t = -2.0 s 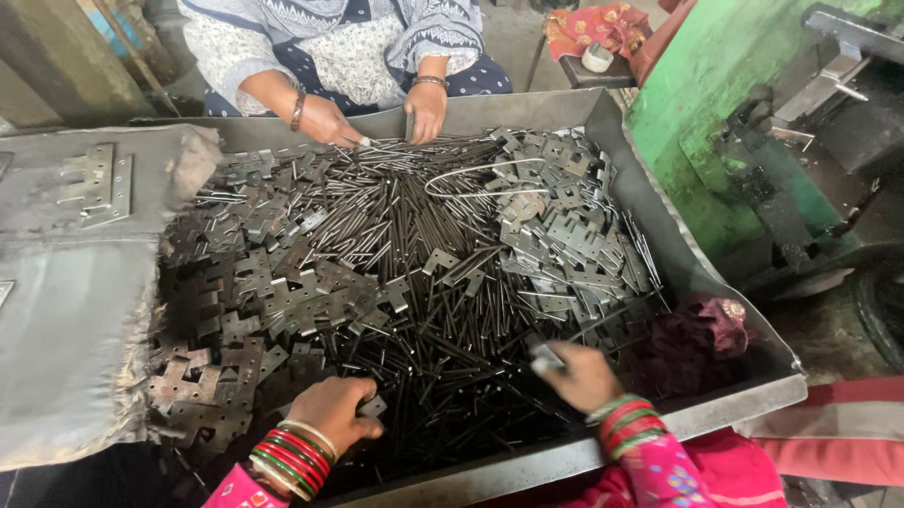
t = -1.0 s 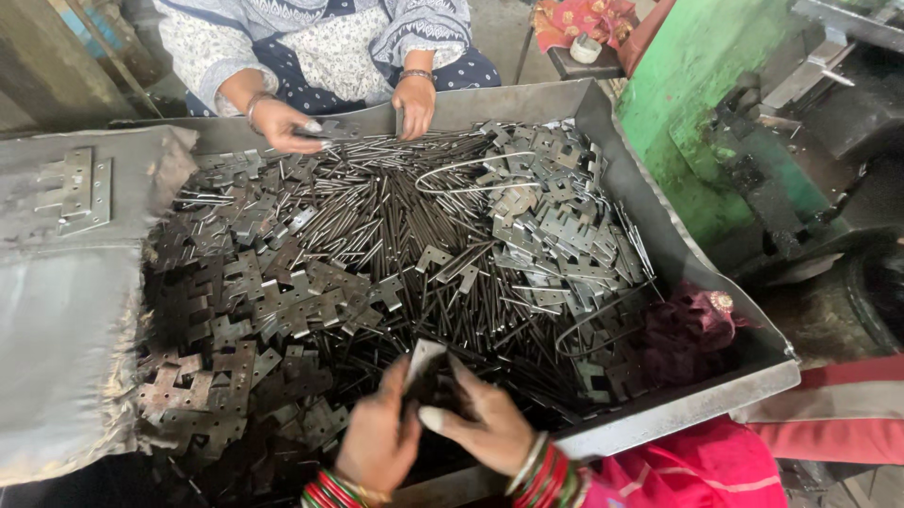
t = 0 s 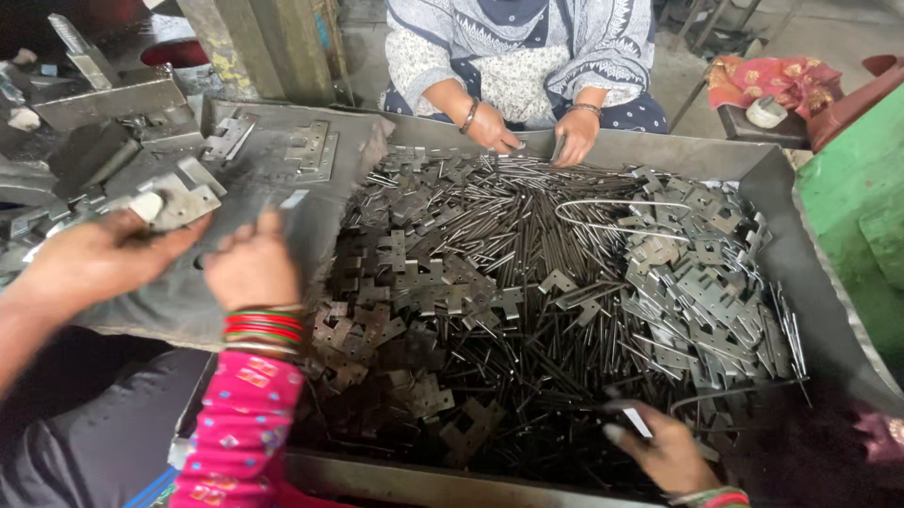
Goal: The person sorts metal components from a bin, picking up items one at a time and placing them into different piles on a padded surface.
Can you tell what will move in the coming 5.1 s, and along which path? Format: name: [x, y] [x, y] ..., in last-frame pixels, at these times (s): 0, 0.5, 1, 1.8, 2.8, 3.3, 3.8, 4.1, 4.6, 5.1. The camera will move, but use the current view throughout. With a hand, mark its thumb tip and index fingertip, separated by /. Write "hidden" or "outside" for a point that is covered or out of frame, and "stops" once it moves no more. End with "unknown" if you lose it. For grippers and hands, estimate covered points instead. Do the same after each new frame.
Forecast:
maroon cloth rag: [855, 437] [855, 437] [855, 437] [855, 437] [855, 437] [693, 378] [807, 419] outside outside outside
long U-shaped wire: [734, 398] [734, 398] [734, 398] [734, 398] [541, 369] [500, 335] [509, 331] [555, 347] [560, 371] [566, 398]
steel hinge leaf: [287, 209] [229, 249] [229, 249] hidden hidden hidden hidden hidden hidden hidden
steel hinge leaf: [294, 202] [248, 251] [248, 251] hidden hidden hidden hidden hidden hidden hidden
steel hinge leaf: [629, 416] [621, 400] [662, 412] [189, 202] hidden hidden hidden hidden hidden hidden
steel hinge leaf: hidden hidden [507, 370] [178, 198] hidden hidden hidden hidden hidden hidden
left hand: [275, 237]/[277, 225] [480, 422]/[460, 402] [511, 371]/[522, 370] [158, 228]/[152, 218] [502, 394]/[537, 405] [470, 379]/[497, 371] [499, 386]/[504, 362] [528, 392]/[536, 353] [663, 417]/[699, 399] [563, 389]/[598, 363]
right hand: [614, 426]/[614, 402] [607, 408]/[609, 390] [647, 408]/[629, 395] [665, 427]/[679, 391] [515, 451]/[518, 441] [702, 393]/[732, 383] [685, 467]/[692, 439] outside outside outside

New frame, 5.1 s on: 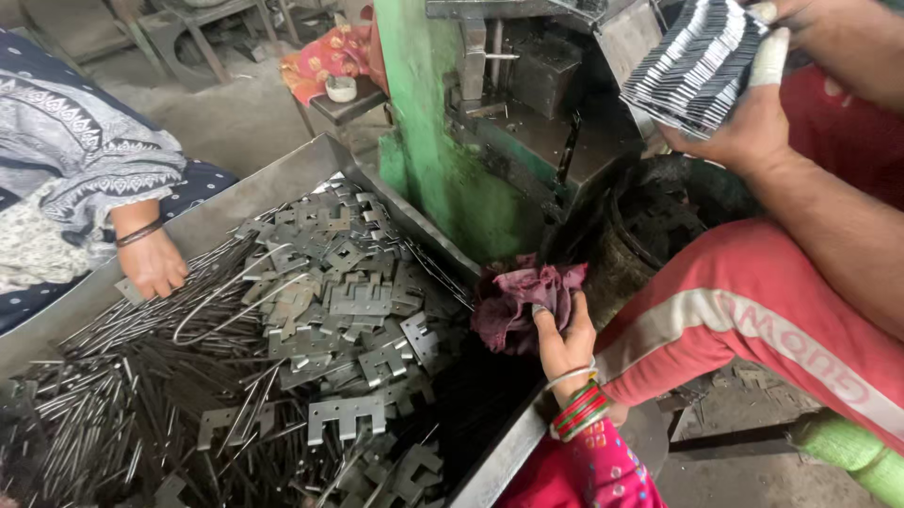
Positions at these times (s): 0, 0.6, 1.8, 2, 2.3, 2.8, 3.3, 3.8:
maroon cloth rag: [524, 303] [539, 296] [538, 289] [535, 294] [535, 296] [549, 299] [541, 293] [536, 302]
long U-shaped wire: [353, 473] [331, 472] [338, 438] [370, 386] [410, 320] [383, 368] [419, 372] [455, 377]
left hand: [343, 470]/[359, 414] outside/[260, 445] [250, 462]/[271, 404] unknown
right hand: [540, 307]/[557, 287] [559, 299]/[575, 280] [547, 301]/[570, 273] [540, 301]/[568, 277] [546, 306]/[567, 285] [555, 306]/[575, 285] [554, 299]/[568, 277] [550, 300]/[561, 281]

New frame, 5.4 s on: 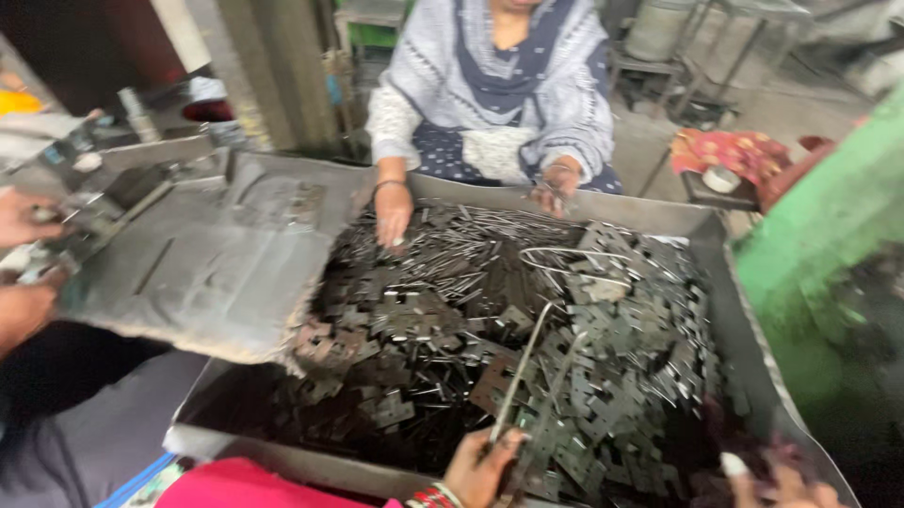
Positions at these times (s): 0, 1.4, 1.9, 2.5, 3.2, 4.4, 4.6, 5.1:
long U-shaped wire: [537, 374] [445, 418] [442, 408] [439, 396] [688, 394] [627, 431] stops
steel hinge leaf: hidden hidden hidden hidden hidden [460, 377] [466, 381] [448, 347]
steel hinge leaf: hidden hidden hidden hidden hidden hidden [507, 449] [607, 447]
left hand: [512, 440]/[521, 446] [215, 420]/[219, 411] [282, 400]/[277, 388] [346, 423]/[339, 408] [362, 448]/[363, 412] [467, 413]/[465, 390] [469, 390]/[457, 382] [444, 356]/[452, 342]
right hand: [724, 451]/[739, 437] [526, 442]/[504, 389] [365, 406]/[350, 374] [510, 423]/[494, 370] [668, 435]/[712, 419] [547, 432]/[548, 435] [530, 468]/[524, 452] [605, 421]/[593, 409]

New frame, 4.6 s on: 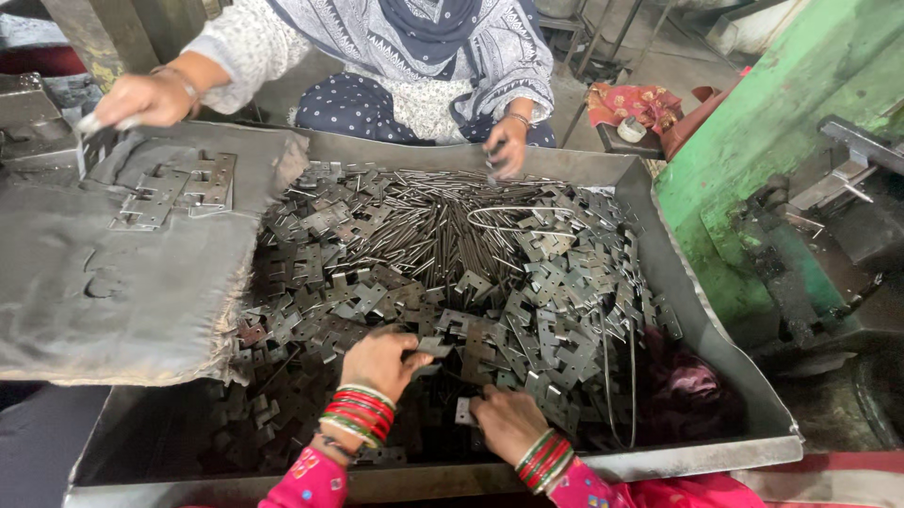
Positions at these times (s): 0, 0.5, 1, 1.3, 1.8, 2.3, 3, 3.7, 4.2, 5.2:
steel hinge leaf: [428, 350] [413, 316] [399, 302] [138, 260] [130, 279] [130, 279] [130, 279] [130, 279] hidden hidden
steel hinge leaf: [469, 411] [568, 396] [406, 299] [154, 254] [154, 281] [154, 281] [154, 281] [154, 281] hidden hidden
rusty hinge leaf: hidden hidden hidden hidden [561, 320] [441, 401] [492, 378] [315, 248] [257, 260] [137, 284]
rusty hinge leaf: hidden hidden hidden hidden hidden [381, 360] [471, 370] [306, 253] [239, 262] [101, 278]
steel hinge leaf: hidden hidden hidden hidden hidden hidden hidden [510, 337] [540, 375] [436, 403]
left hand: [431, 359]/[417, 351] [409, 326]/[414, 310] [375, 337]/[372, 326] [154, 284]/[144, 250] [409, 383]/[388, 378] [367, 339]/[368, 322] [476, 391]/[465, 352] [283, 277]/[286, 267] [193, 256]/[172, 245] [393, 400]/[387, 386]
right hand: [492, 425]/[485, 411] [563, 373]/[550, 363] [458, 374]/[465, 350] [470, 389]/[477, 349] [584, 353]/[575, 334] [457, 405]/[450, 395] [513, 352]/[492, 357] [507, 341]/[511, 335] [581, 358]/[565, 354] [462, 412]/[452, 400]

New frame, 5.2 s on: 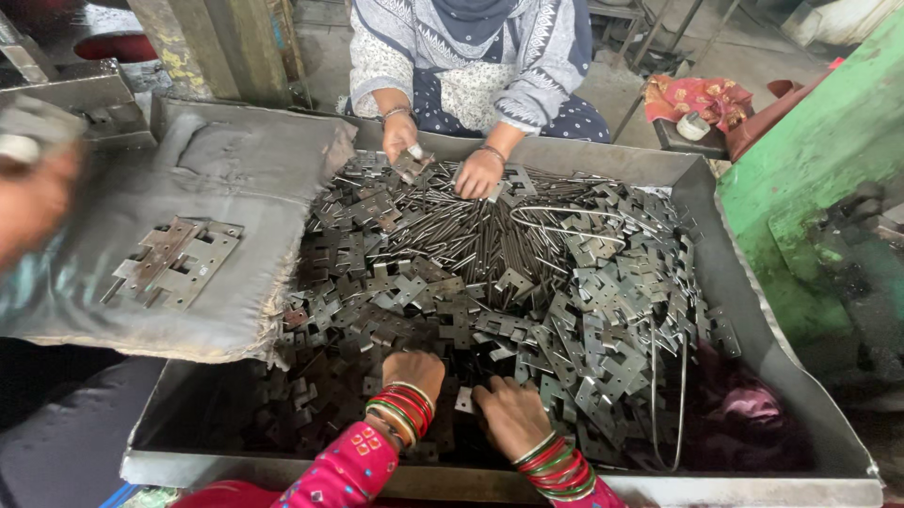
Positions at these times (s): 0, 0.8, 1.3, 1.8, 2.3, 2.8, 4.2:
steel hinge leaf: [469, 399] [595, 391] [406, 268] [209, 259] [209, 259] [209, 259] hidden
rusty hinge leaf: hidden [437, 299] [397, 272] [188, 257] [188, 257] [188, 257] hidden
steel hinge leaf: hidden hidden hidden hidden [685, 385] [546, 405] [205, 243]
left hand: [427, 393]/[421, 378] [415, 323]/[424, 285] [380, 302]/[381, 286] [325, 260]/[293, 225] [438, 374]/[437, 360] [420, 380]/[430, 356] [162, 220]/[158, 221]
right hand: [496, 410]/[486, 397] [600, 358]/[580, 352] [486, 428]/[497, 398] [516, 409]/[523, 405] [683, 379]/[659, 359] [554, 421]/[553, 401] [512, 366]/[505, 339]

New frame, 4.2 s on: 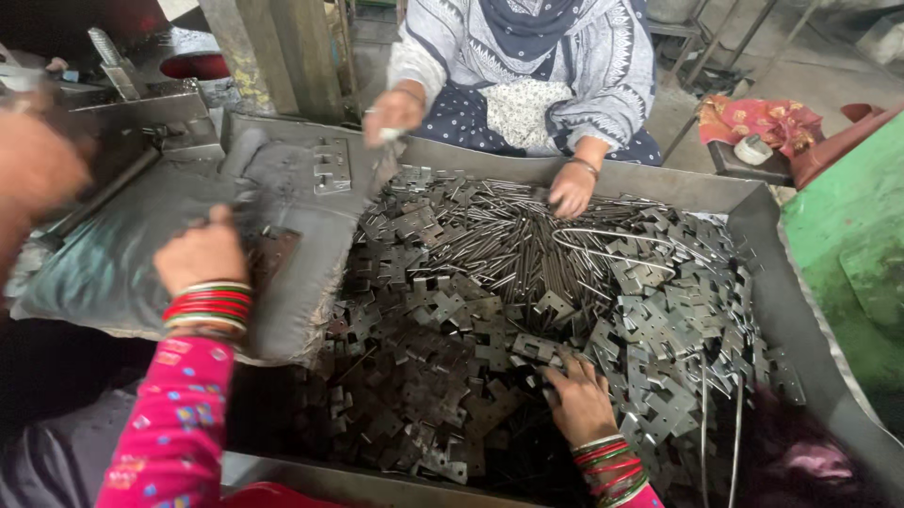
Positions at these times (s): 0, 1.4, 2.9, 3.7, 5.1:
steel hinge leaf: hidden [459, 331] [247, 264] [247, 264] hidden
steel hinge leaf: hidden [599, 383] [265, 266] [265, 266] hidden
steel hinge leaf: hidden hidden [603, 391] [505, 438] [486, 297]
steel hinge leaf: hidden hidden hidden [451, 346] [476, 305]
left hand: [226, 231]/[222, 232] [452, 329]/[459, 324] [379, 295]/[367, 275] [437, 321]/[442, 298] [452, 326]/[462, 300]
right hand: [552, 397]/[545, 368] [578, 383]/[581, 379] [646, 397]/[632, 387] [532, 451]/[522, 436] [579, 361]/[573, 344]

